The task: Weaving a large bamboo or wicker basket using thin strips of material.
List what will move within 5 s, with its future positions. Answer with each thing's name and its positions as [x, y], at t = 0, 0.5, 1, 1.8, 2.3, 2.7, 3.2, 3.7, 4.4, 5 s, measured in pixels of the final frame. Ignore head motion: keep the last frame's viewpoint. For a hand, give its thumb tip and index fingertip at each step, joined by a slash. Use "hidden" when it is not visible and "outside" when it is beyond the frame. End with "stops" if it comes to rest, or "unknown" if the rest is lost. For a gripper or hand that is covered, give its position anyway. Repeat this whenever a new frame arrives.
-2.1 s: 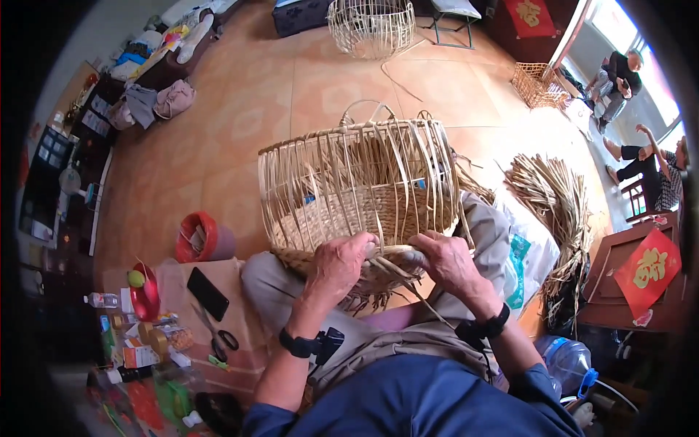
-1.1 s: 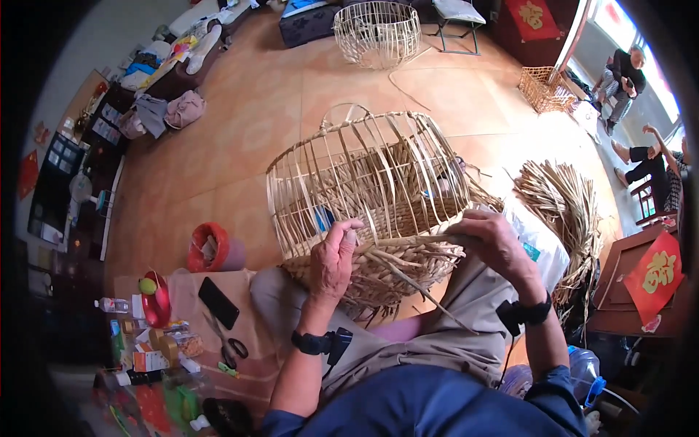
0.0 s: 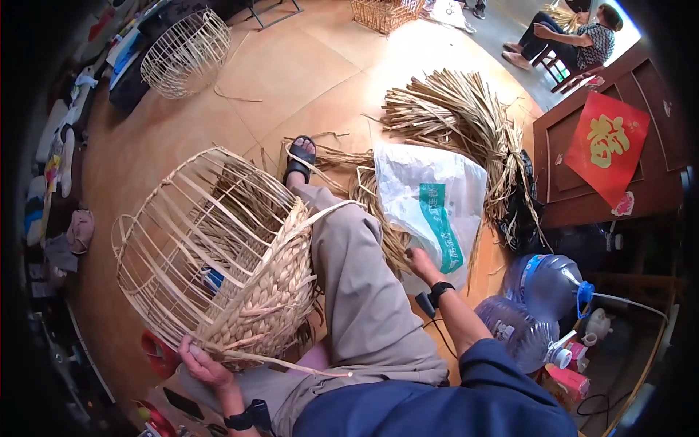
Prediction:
partly woven wicker basket: [216, 257] [215, 257] [215, 260] [222, 257] [213, 260] [208, 278] [201, 281] [202, 270] [195, 286] [189, 296]
dried reed strip: hidden hidden hidden hidden [403, 220] [426, 205] [282, 256] [272, 255] [264, 267] [235, 307]
left hand: [193, 350]/[188, 335] [190, 358]/[185, 345] [194, 351]/[189, 338] [205, 360]/[203, 351] [201, 340]/[198, 328] [206, 334]/[204, 323] [213, 320]/[203, 310] [209, 325]/[207, 319] [213, 319]/[203, 308] [220, 328]/[213, 322]
right hand: [406, 257]/[406, 254] [398, 253]/[403, 247] [422, 244]/[425, 240] [386, 249]/[389, 251] [418, 241]/[415, 234] [498, 226]/[487, 210] [294, 302]/[288, 286] [224, 318]/[225, 308] [220, 318]/[223, 305] [260, 296]/[255, 283]

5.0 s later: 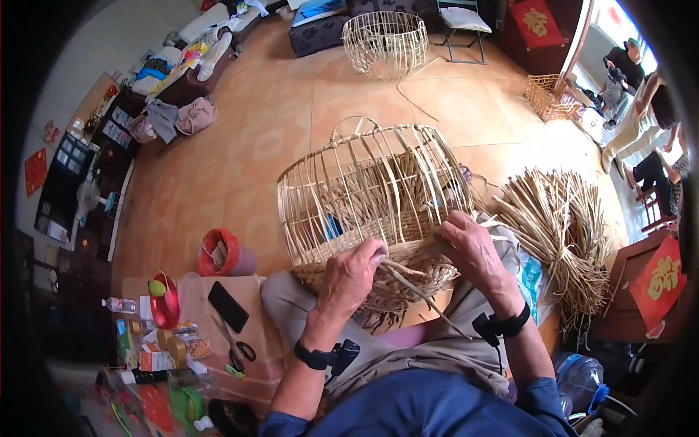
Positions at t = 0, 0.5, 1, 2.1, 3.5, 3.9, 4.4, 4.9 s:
partly woven wicker basket: [374, 216] [376, 218] [372, 219] [381, 214] [389, 207] [387, 204] [382, 209] [388, 212]
dried reed strip: [413, 247] [429, 247] hidden hidden hidden hidden hidden hidden
left hand: [382, 257]/[381, 249] [383, 254]/[386, 246] [385, 261]/[385, 247] [371, 256]/[368, 246] [373, 264]/[367, 252] [371, 262]/[366, 245] [367, 270]/[366, 253] [387, 252]/[396, 238]
right hand: [437, 250]/[443, 237] [407, 285]/[417, 280] [422, 229]/[424, 250] [383, 217]/[381, 219] [378, 211]/[377, 215] [393, 254]/[394, 240] [413, 232]/[405, 240] [517, 230]/[512, 238]

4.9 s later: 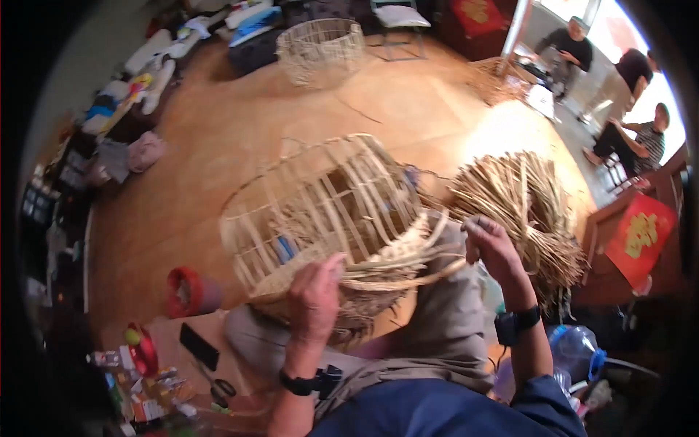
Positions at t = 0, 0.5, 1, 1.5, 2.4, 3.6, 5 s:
partly woven wicker basket: [325, 232] [339, 225] [337, 216] [335, 216] [330, 230] [314, 242] [316, 243]
dried reed strip: hidden hidden hidden [451, 280] [492, 203] [374, 254] [366, 268]
left hand: [332, 272]/[339, 258] [306, 259]/[306, 247] [294, 266]/[293, 255] [296, 279]/[293, 268] [324, 263]/[323, 253] [338, 266]/[332, 254] [339, 270]/[343, 255]
right hand: [469, 224]/[464, 234] [491, 274]/[490, 277] [452, 294]/[456, 290] [454, 297]/[453, 296] [499, 237]/[506, 232] [400, 255]/[410, 252] [389, 269]/[387, 263]

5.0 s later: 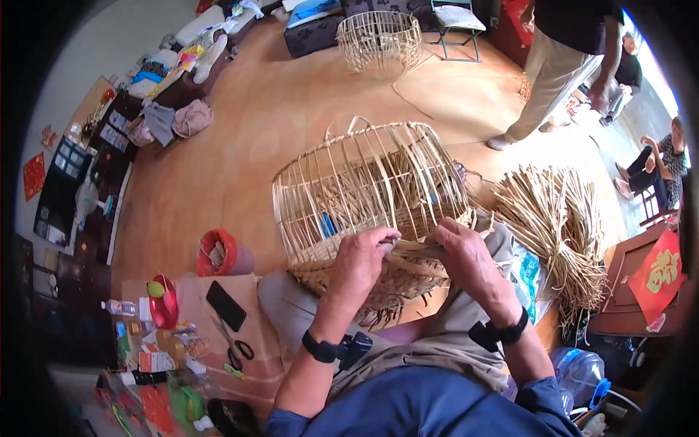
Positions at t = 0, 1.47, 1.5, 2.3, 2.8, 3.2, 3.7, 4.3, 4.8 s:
partly woven wicker basket: [371, 216] [367, 219] [366, 219] [365, 218] [367, 216] [365, 211] [366, 215] [357, 217] [363, 220]
dried reed strip: [415, 247] [412, 250] [412, 246] [465, 219] [473, 199] hidden hidden hidden hidden
left hand: [389, 246]/[395, 232] [394, 248]/[397, 238] [392, 251]/[397, 239] [396, 245]/[391, 240] [393, 246]/[390, 240] [394, 248]/[390, 224] [388, 256]/[386, 228] [399, 257]/[399, 249] [416, 254]/[413, 236]
right hand: [436, 252]/[436, 245] [444, 262]/[444, 261] [446, 250]/[448, 250] [563, 217]/[539, 198] [437, 261]/[435, 248] [399, 198]/[402, 204] [389, 205]/[390, 206] [397, 220]/[396, 213] [412, 214]/[406, 196]

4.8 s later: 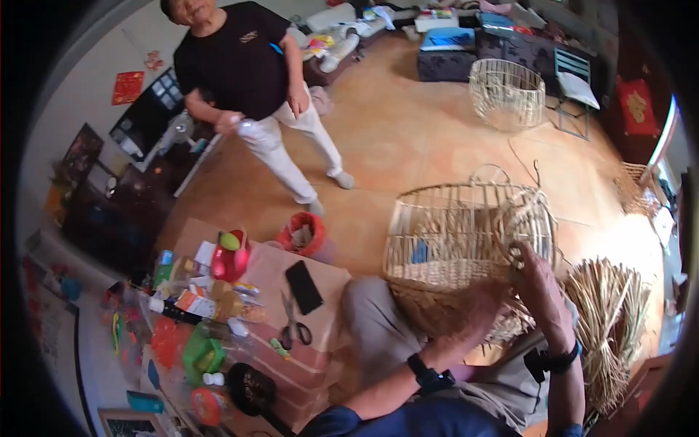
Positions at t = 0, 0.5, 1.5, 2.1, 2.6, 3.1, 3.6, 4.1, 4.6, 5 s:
left hand: [501, 304]/[504, 288] [496, 310]/[501, 291] [479, 293]/[468, 300] [481, 298]/[470, 301] [468, 299]/[477, 298] [463, 301]/[468, 295] [461, 298]/[467, 292] [460, 303]/[466, 297] [469, 303]/[466, 293] [468, 309]/[468, 283]
right hand: [512, 269]/[512, 252] [532, 301]/[533, 292] [497, 287]/[504, 297] [490, 313]/[493, 317] [530, 335]/[530, 331] [585, 324]/[583, 314] [481, 340]/[488, 322] [469, 358]/[476, 362] [586, 309]/[573, 303] [496, 259]/[493, 269]

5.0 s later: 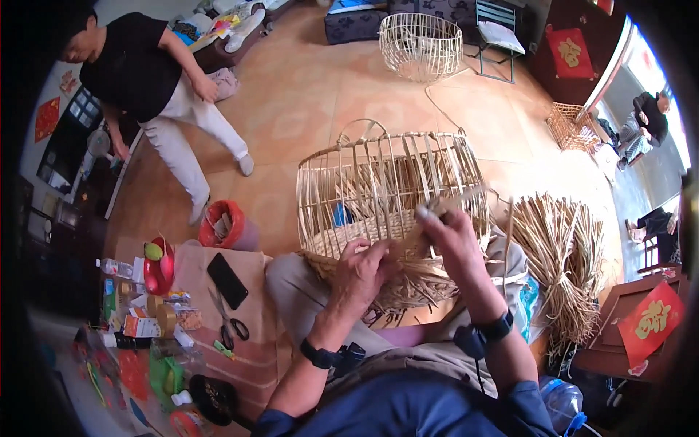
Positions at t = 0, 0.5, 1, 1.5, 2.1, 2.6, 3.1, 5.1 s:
left hand: [398, 270]/[393, 243] [409, 285]/[397, 242] [410, 285]/[403, 263] [383, 262]/[387, 244] [393, 262]/[404, 250] [401, 282]/[411, 252] [404, 263]/[405, 253] [414, 268]/[427, 253]
right hand: [416, 213]/[416, 224] [400, 218]/[399, 210] [408, 244]/[408, 216] [422, 273]/[429, 274] [518, 261]/[508, 256] [466, 301]/[454, 308] [417, 264]/[418, 257] [448, 246]/[448, 252]

